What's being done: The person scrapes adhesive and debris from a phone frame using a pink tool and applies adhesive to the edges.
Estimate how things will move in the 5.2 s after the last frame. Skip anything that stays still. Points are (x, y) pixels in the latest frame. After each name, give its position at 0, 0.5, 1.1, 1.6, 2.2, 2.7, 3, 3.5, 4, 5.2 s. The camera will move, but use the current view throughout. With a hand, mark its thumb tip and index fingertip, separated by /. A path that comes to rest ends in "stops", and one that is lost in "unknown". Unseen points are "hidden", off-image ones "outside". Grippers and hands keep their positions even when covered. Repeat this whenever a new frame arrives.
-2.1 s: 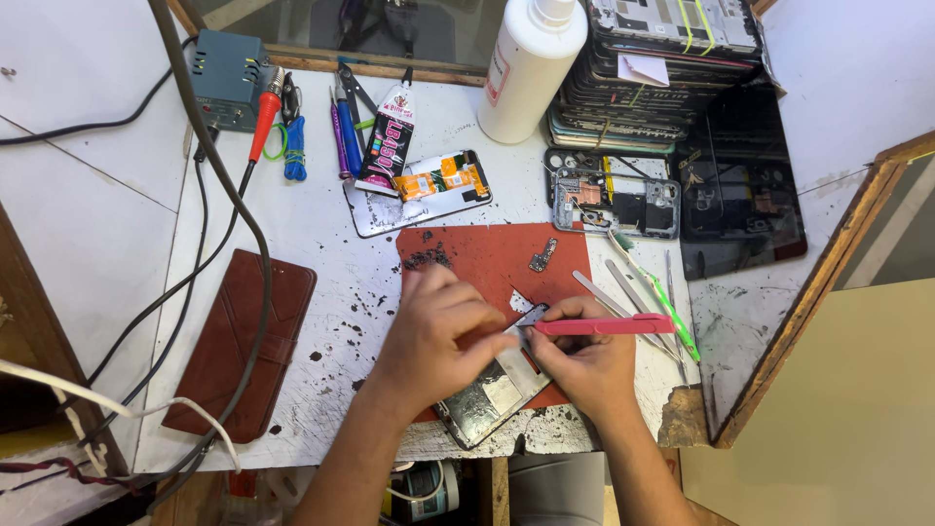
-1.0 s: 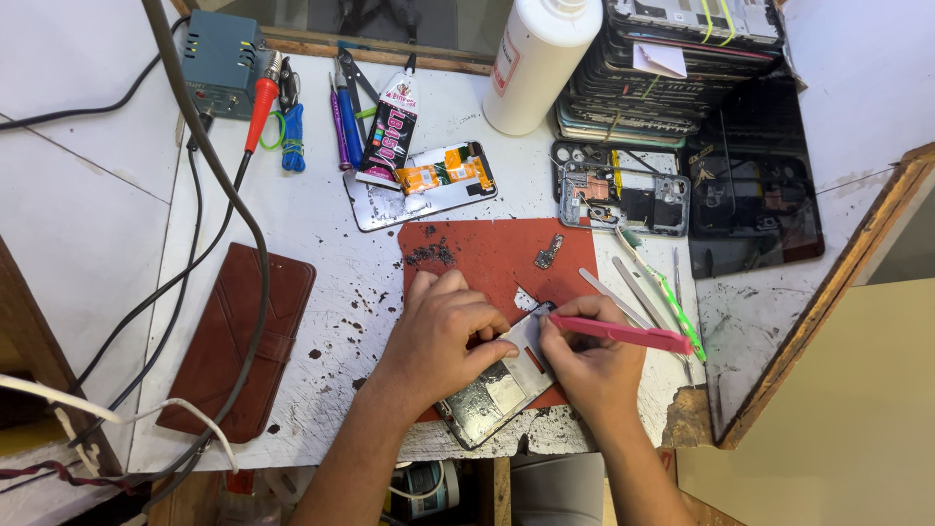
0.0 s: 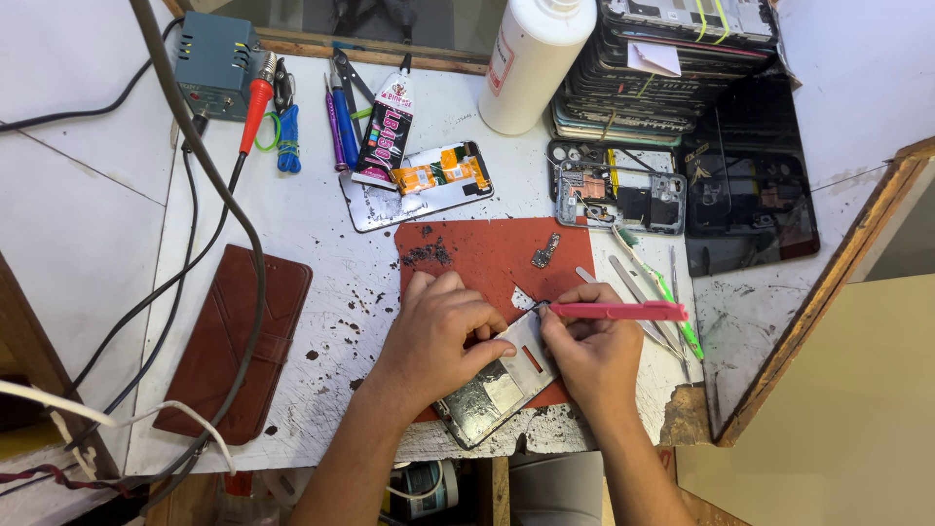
pink craft knife: (614, 311) (606, 337) (633, 329) (626, 330) (608, 324) (605, 323) (612, 327) (615, 332) (614, 331) (609, 342)
left hand: (512, 355)/(495, 341) (514, 344)/(511, 326) (425, 257)/(421, 248) (454, 272)/(455, 255) (505, 346)/(495, 344) stops
right hand: (545, 311)/(562, 307) (532, 341)/(546, 328) (553, 324)/(573, 314) (554, 312)/(571, 308) (536, 331)/(556, 320) (532, 331)/(553, 318) (542, 320)/(560, 316) (539, 322)/(558, 317) (545, 322)/(562, 316) (537, 329)/(552, 324)

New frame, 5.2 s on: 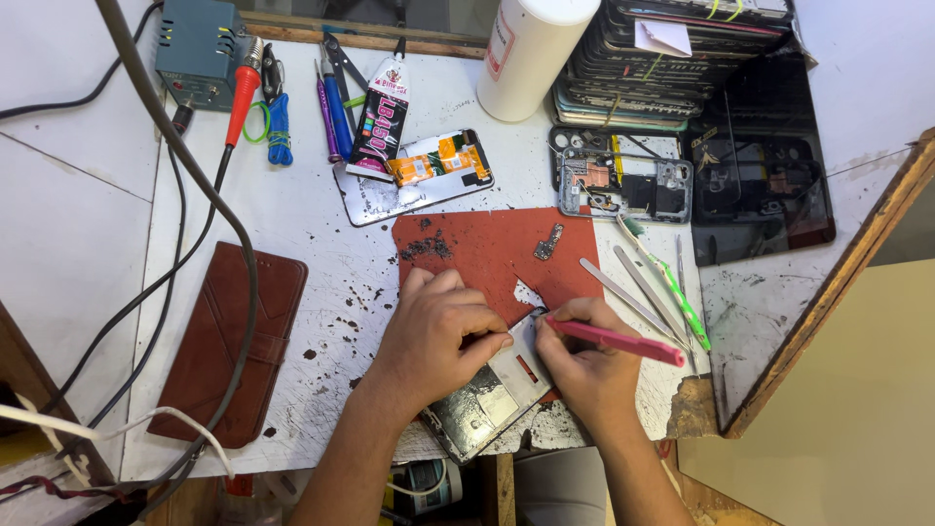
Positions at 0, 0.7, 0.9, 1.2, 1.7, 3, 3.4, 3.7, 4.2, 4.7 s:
pink craft knife: (614, 339) (615, 332) (618, 330) (619, 331) (687, 394) (579, 341) (547, 333) stops
silver and black phone frame: (489, 389) (489, 387) (489, 388) (489, 389) (498, 389) (530, 362) (531, 362) (526, 360) stops
left hand: (508, 343)/(495, 343) (507, 342)/(496, 339) (508, 342)/(495, 342) (508, 343)/(495, 343) (508, 343)/(493, 342) (499, 391)/(494, 276) (474, 365)/(489, 294) (480, 371)/(485, 299) (467, 370)/(479, 258) (470, 373)/(480, 259)
right hand: (540, 325)/(555, 320) (541, 322)/(559, 318) (546, 317)/(563, 313) (546, 315)/(564, 314) (601, 347)/(628, 352) (504, 343)/(521, 330) (482, 344)/(493, 333) (481, 332)/(492, 323) stops

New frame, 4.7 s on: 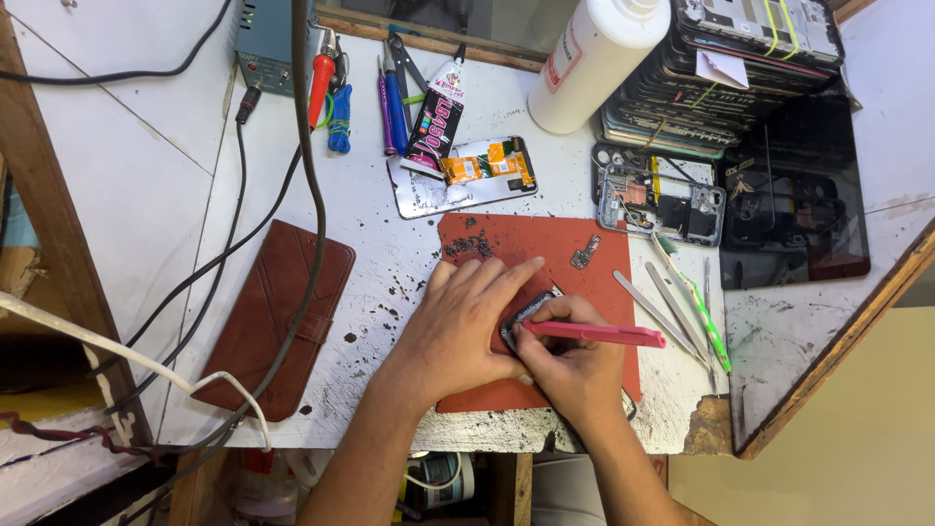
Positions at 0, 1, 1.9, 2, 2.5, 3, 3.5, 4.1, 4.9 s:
pink craft knife: (589, 332) (615, 325) (576, 308) (559, 285) (558, 286) (578, 306) (581, 316) (602, 311) (637, 316)
left hand: (514, 369)/(535, 259) (504, 304)/(521, 261) (485, 306)/(523, 255) (485, 305)/(523, 254) (483, 307)/(521, 252) (484, 306)/(521, 251) (482, 307)/(522, 255) (490, 308)/(523, 261) (482, 277)/(482, 273)
right hand: (519, 331)/(535, 323) (538, 328)/(558, 317) (515, 333)/(534, 306) (514, 330)/(533, 301) (513, 330)/(525, 300) (518, 328)/(536, 307) (514, 331)/(534, 316) (527, 327)/(548, 312) (556, 320)/(582, 310)

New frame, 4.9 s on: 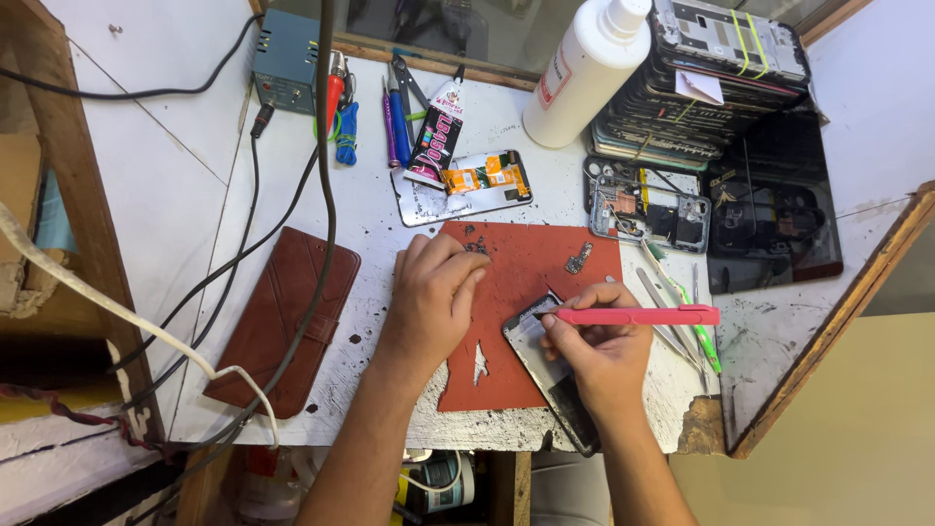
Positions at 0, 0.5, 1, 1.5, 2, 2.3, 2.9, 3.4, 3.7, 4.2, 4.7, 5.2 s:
pink craft knife: (631, 316) (637, 338) (593, 328) (597, 326) (597, 326) (632, 323) (492, 445) (494, 332) (537, 297) (512, 292) (692, 319) (607, 309)
left hand: (483, 278)/(482, 274) (507, 307)/(502, 305) (502, 345)/(510, 315) (499, 342)/(511, 314) (500, 342)/(513, 313) (514, 329)/(517, 290) (326, 221)/(392, 169) (339, 219)/(392, 174) (337, 222)/(395, 179) (337, 219)/(401, 183) (431, 231)/(440, 267) (490, 288)/(491, 281)
right hand: (553, 320)/(579, 310) (560, 333)/(583, 325) (527, 338)/(544, 325) (531, 326)/(548, 320) (527, 328)/(543, 322) (553, 319)/(573, 311) (447, 394)/(449, 392) (478, 337)/(446, 383) (546, 276)/(490, 315) (520, 259)/(472, 292) (673, 296)/(632, 303) (542, 326)/(553, 312)

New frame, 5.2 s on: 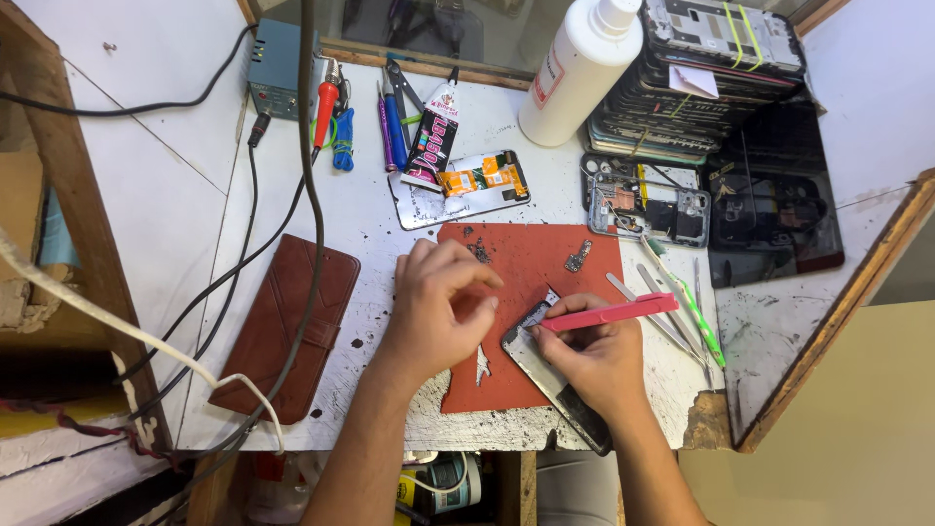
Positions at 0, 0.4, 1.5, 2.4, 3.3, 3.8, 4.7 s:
pink craft knife: (605, 313) (598, 313) (612, 319) (644, 311) (584, 269) (604, 282) (672, 316)
silver and black phone frame: (567, 374) (566, 368) (565, 373) (563, 380) (557, 379) (565, 386) (580, 339)
left hand: (486, 296)/(487, 289) (504, 327)/(500, 324) (505, 336)/(504, 329) (513, 331)/(500, 329) (502, 339)/(493, 339) (510, 345)/(501, 340) (545, 364)/(525, 297)
right hand: (540, 332)/(551, 317) (533, 328)/(544, 315) (540, 318)/(553, 314) (571, 312)/(579, 299) (535, 307)/(548, 286) (548, 320)/(563, 295) (617, 319)/(612, 319)

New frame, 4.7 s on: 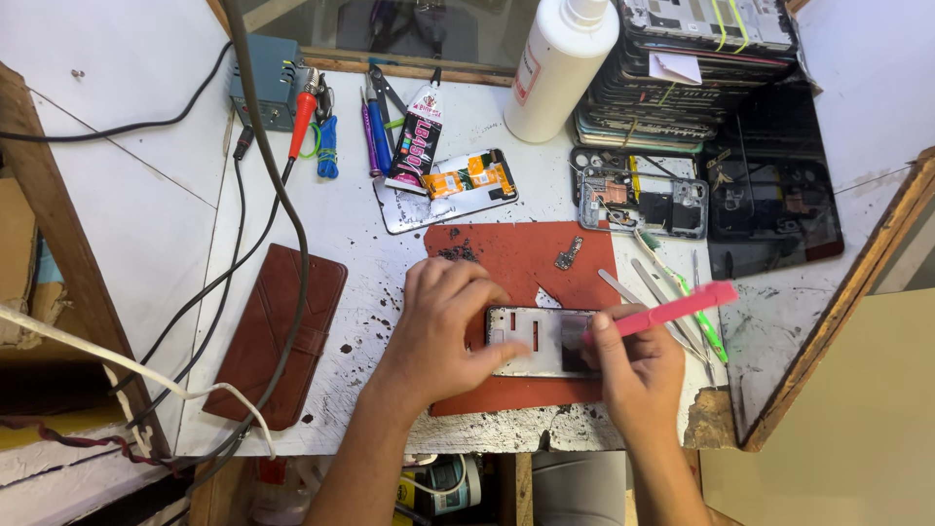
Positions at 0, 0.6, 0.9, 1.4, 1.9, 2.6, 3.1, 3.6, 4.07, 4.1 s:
pink craft knife: (657, 314) hidden hidden hidden hidden (734, 376) (592, 347) (559, 338) stops
left hand: (524, 369)/(502, 301) (354, 333)/(337, 274) outside (183, 269)/(61, 210) (221, 230)/(85, 90) (518, 408)/(489, 292) (529, 431)/(479, 311) (521, 425)/(481, 333) (522, 425)/(474, 341) (523, 425)/(474, 341)
right hand: (601, 319)/(598, 320) (836, 329)/(800, 298) (839, 352)/(802, 331) (779, 370)/(738, 361) (836, 381)/(774, 377) (754, 361)/(666, 356) (539, 352)/(539, 341) (506, 353)/(511, 344) stops

